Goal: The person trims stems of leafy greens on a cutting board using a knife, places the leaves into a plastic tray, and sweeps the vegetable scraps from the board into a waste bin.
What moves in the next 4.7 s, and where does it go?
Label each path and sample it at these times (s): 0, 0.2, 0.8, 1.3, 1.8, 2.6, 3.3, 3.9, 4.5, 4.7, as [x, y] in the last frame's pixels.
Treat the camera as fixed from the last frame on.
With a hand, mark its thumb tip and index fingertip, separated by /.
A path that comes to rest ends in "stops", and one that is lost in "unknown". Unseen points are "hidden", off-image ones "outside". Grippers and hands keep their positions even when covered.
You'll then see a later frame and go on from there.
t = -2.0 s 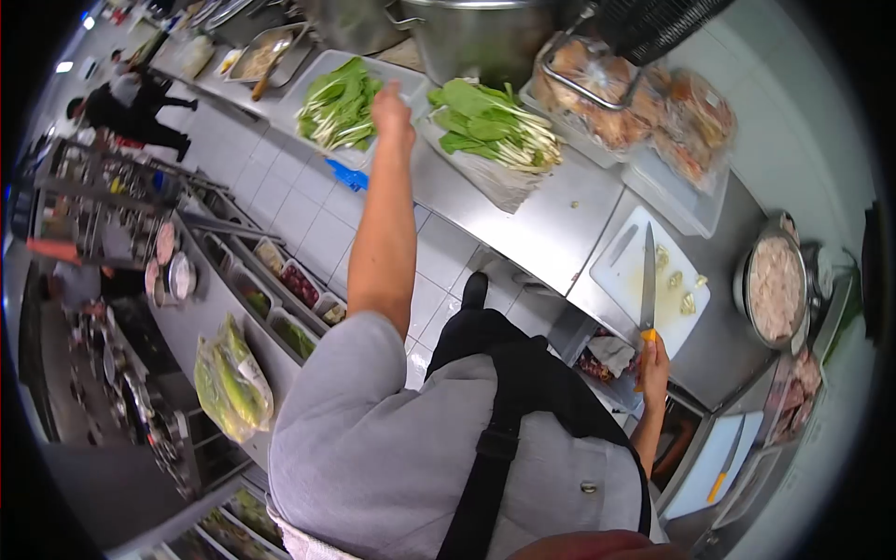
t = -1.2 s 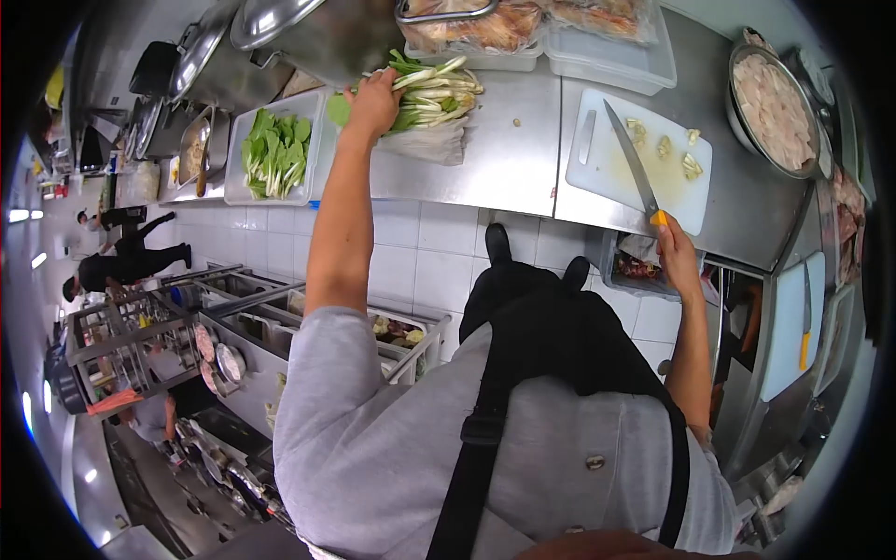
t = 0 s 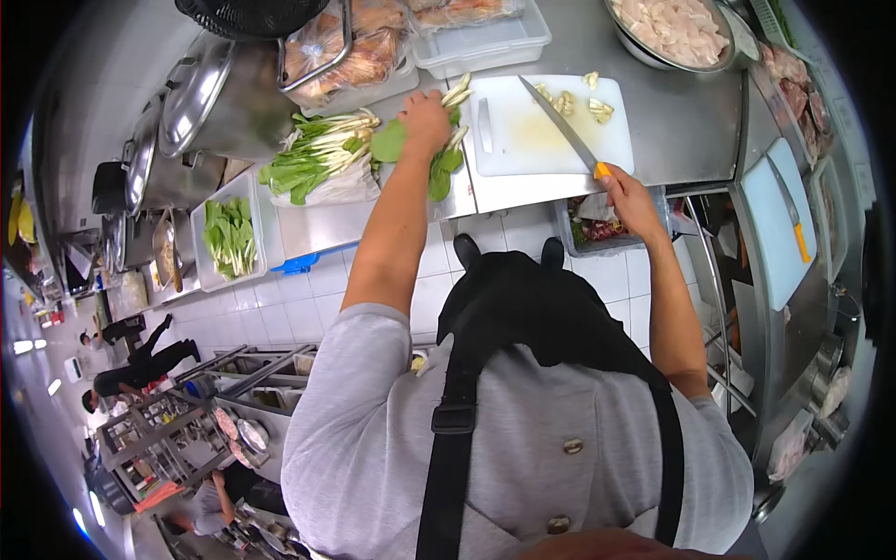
kitchen knife with yellow handle: [578, 146] [589, 149] [595, 157] [581, 143] [575, 154] [573, 151] [568, 146] [571, 153] [585, 161] [586, 180]
bunch of leafy greens: [424, 133] [417, 116] [479, 148] [493, 144] [476, 148] [461, 134] [217, 225] hidden hidden hidden
small sprig of leafy greens: hidden hidden hidden hidden hidden hidden [447, 167] [445, 162] [508, 136] [508, 138]
left hand: [447, 109]/[437, 97] [449, 106]/[444, 94] [523, 125]/[518, 103] [545, 148]/[541, 130] [528, 140]/[521, 136] [500, 121]/[493, 109] [203, 249]/[215, 232] [433, 161]/[421, 155] [507, 138]/[513, 129] [507, 137]/[514, 130]
right hand: [605, 177]/[601, 167] [612, 179]/[610, 168] [618, 190]/[616, 179] [600, 179]/[599, 165] [600, 193]/[598, 178] [600, 188]/[596, 179] [599, 185]/[594, 177] [595, 187]/[592, 174] [613, 195]/[612, 180] [614, 215]/[612, 202]

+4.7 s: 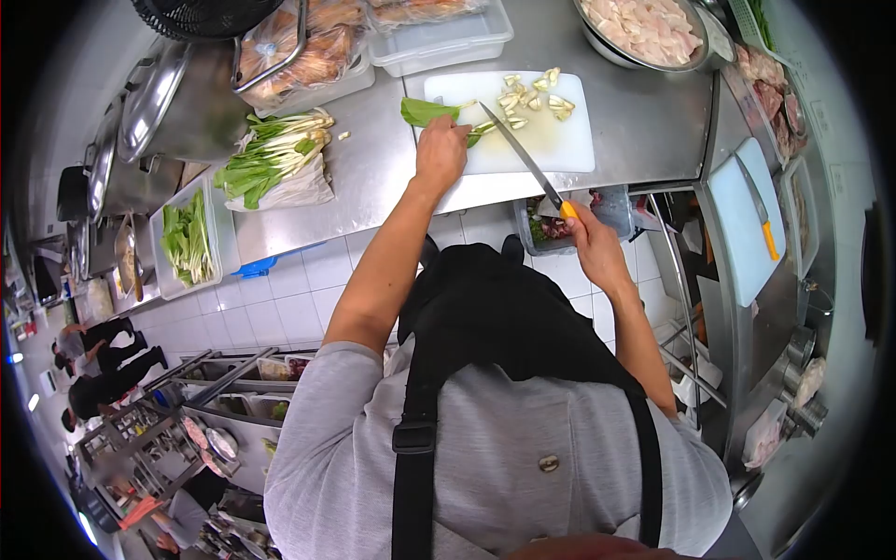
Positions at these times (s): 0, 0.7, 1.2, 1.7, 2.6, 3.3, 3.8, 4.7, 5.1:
kitchen knife with yellow handle: [543, 181] [529, 173] [526, 170] [529, 168] [528, 167] [517, 154] stops
small sprig of leafy greens: [465, 137] [439, 122] [177, 229] hidden hidden hidden hidden hidden hidden
single green leaf with stem: [431, 112] [426, 122] [172, 221] hidden hidden hidden hidden hidden hidden
bunch of leafy greens: hidden hidden hidden [264, 157] [441, 134] [390, 136] [176, 234] hidden hidden
bunch of leafy greens: hidden hidden hidden hidden hidden hidden hidden [263, 190] [306, 147]
left hand: [462, 137]/[470, 129] [457, 106]/[453, 101] [152, 257]/[163, 229] [269, 159]/[277, 138] [468, 136]/[467, 117] [378, 115]/[374, 106] [168, 220]/[172, 217] [284, 187]/[274, 169] [333, 137]/[328, 120]
right hand: [572, 217]/[570, 203] [560, 210]/[550, 209] [557, 200]/[549, 203] [555, 201]/[550, 194] [554, 203]/[554, 186] [549, 184]/[542, 183] [545, 186]/[540, 188] [547, 187]/[542, 178] [548, 187]/[542, 179]

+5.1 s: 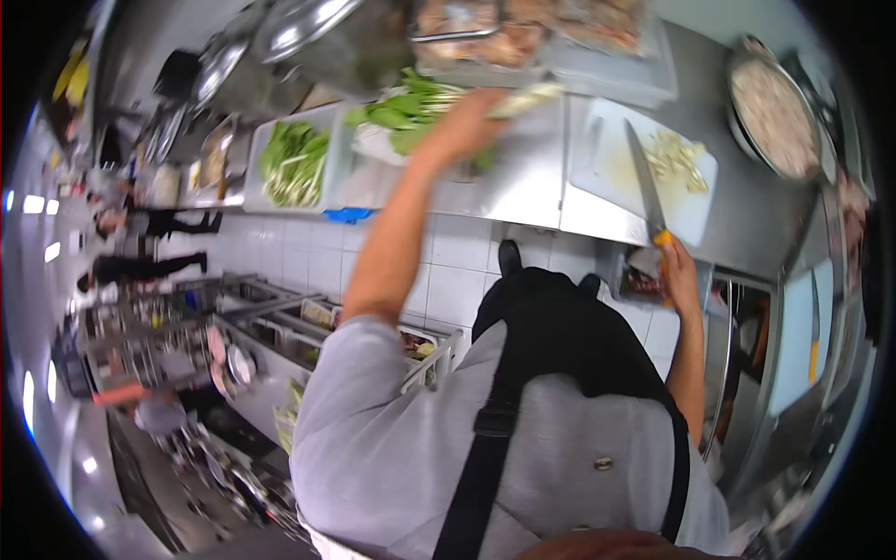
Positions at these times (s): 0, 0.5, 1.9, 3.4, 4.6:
bunch of leafy greens: [479, 120] [587, 156] [558, 158] hidden hidden
bunch of leafy greens: hidden hidden hidden [426, 110] [580, 166]
left hand: [509, 123]/[508, 105] [608, 160]/[607, 152] [561, 132]/[554, 123] [443, 123]/[446, 94] [612, 171]/[610, 160]

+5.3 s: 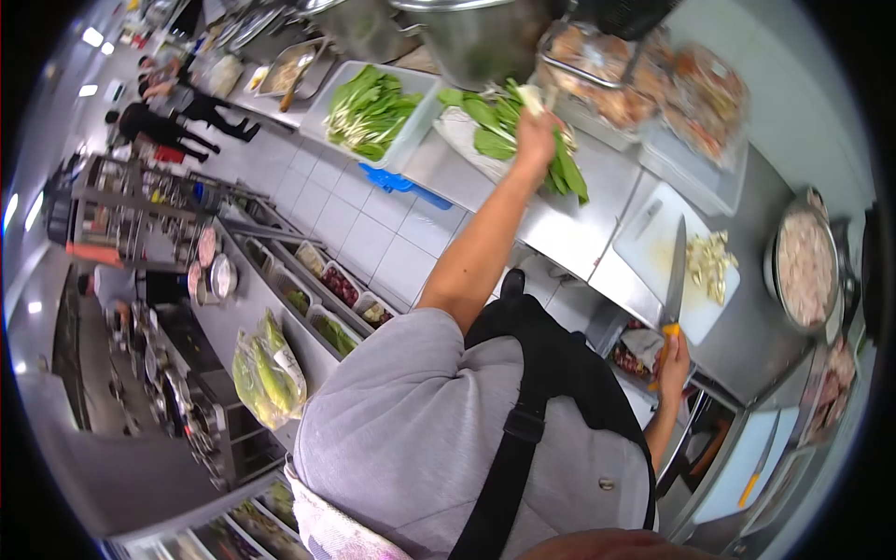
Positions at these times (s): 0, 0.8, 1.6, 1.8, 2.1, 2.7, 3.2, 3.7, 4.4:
kitchen knife with yellow handle: [675, 297] [673, 294] [675, 297] [674, 296] [676, 299] [676, 298] [661, 271] [675, 285] [674, 286]
bunch of leafy greens: hidden [524, 113] [525, 120] [532, 116] [627, 202] [622, 217] [615, 221] [605, 208] [371, 108]
left hand: [546, 115]/[547, 114] [512, 121]/[522, 108] [542, 150]/[548, 127] [554, 137]/[557, 121] [654, 227]/[655, 219] [639, 244]/[649, 207] [641, 240]/[640, 218] [631, 214]/[624, 202] [397, 93]/[402, 96]
right hand: [675, 335]/[670, 328] [675, 332]/[667, 328] [674, 332]/[667, 326] [677, 334]/[671, 328] [679, 334]/[672, 331] [674, 336]/[677, 324] [661, 309]/[668, 295] [671, 324]/[674, 313] [672, 323]/[669, 316]

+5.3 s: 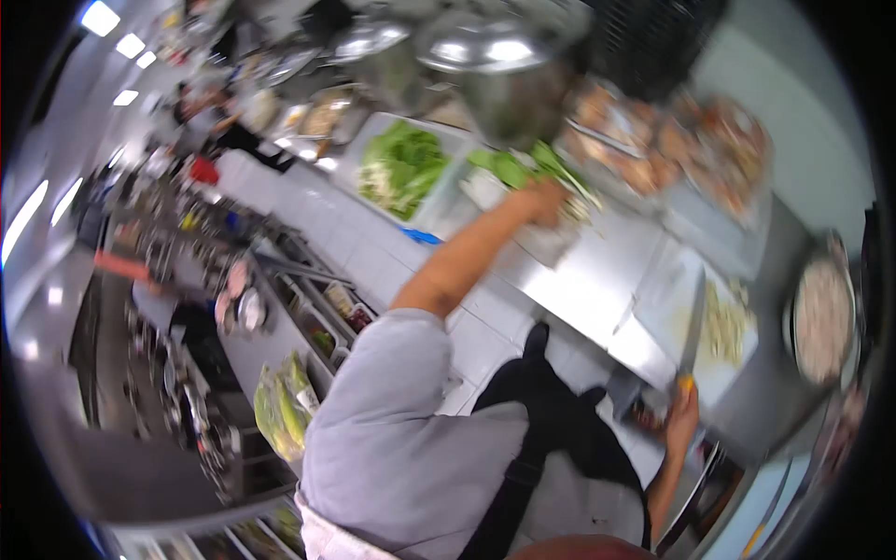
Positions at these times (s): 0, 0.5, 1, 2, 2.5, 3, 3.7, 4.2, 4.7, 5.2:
kitchen knife with yellow handle: [690, 353] [690, 351] [690, 353] [691, 351] [690, 354] [695, 372] [678, 358] [691, 353] stops
bunch of leafy greens: [543, 200] [545, 204] [535, 197] [548, 192] [654, 253] [652, 311] [658, 310] [599, 253] [383, 154] hidden
left hand: [551, 225]/[568, 195] [550, 219]/[572, 196] [555, 210]/[561, 190] [557, 195]/[558, 176] [670, 260]/[663, 246] [672, 314]/[679, 287] [659, 328]/[661, 308] [610, 227]/[606, 226] [350, 148]/[368, 141] [533, 166]/[534, 157]

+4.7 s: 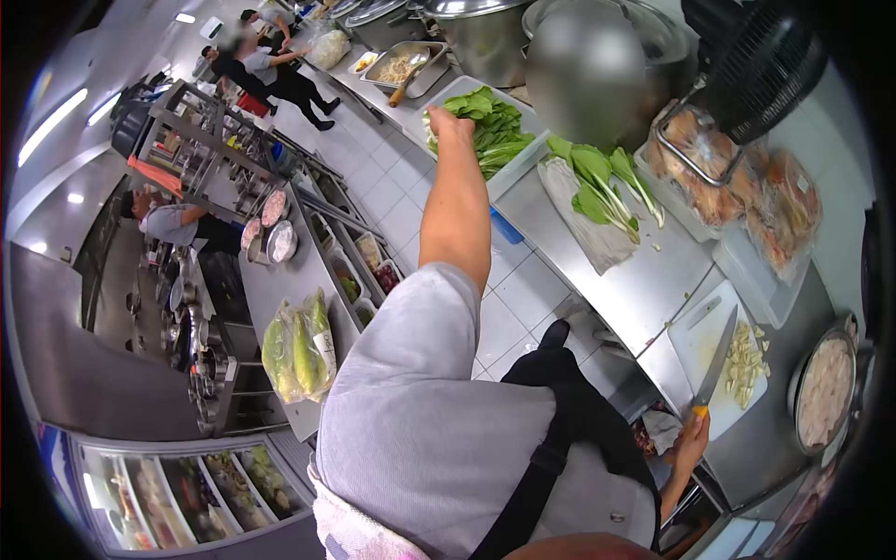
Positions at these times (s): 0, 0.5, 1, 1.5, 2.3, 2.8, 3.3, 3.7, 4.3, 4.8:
kitchen knife with yellow handle: [711, 381] [711, 384] [709, 386] [709, 385] [712, 384] [714, 386] [711, 386] [722, 364] [723, 351] [723, 351]
bunch of leafy greens: [610, 188] [610, 188] [616, 188] [612, 190] [688, 297] [688, 309] [683, 313] [670, 316] [609, 199] [464, 126]
left hand: [434, 100]/[452, 99] [618, 166]/[620, 158] [628, 214]/[638, 195] [617, 200]/[626, 194] [696, 322]/[704, 302] [693, 347]/[709, 319] [696, 339]/[707, 320] [692, 327]/[691, 320] [601, 163]/[604, 161] [425, 131]/[434, 127]
right hand: [700, 416]/[702, 407] [698, 419]/[700, 410] [693, 420]/[706, 413] [692, 417]/[703, 411] [703, 422]/[699, 416] [706, 422]/[712, 410] [705, 420]/[713, 408] [714, 400]/[727, 384] [691, 354]/[698, 337] [576, 273]/[570, 257]

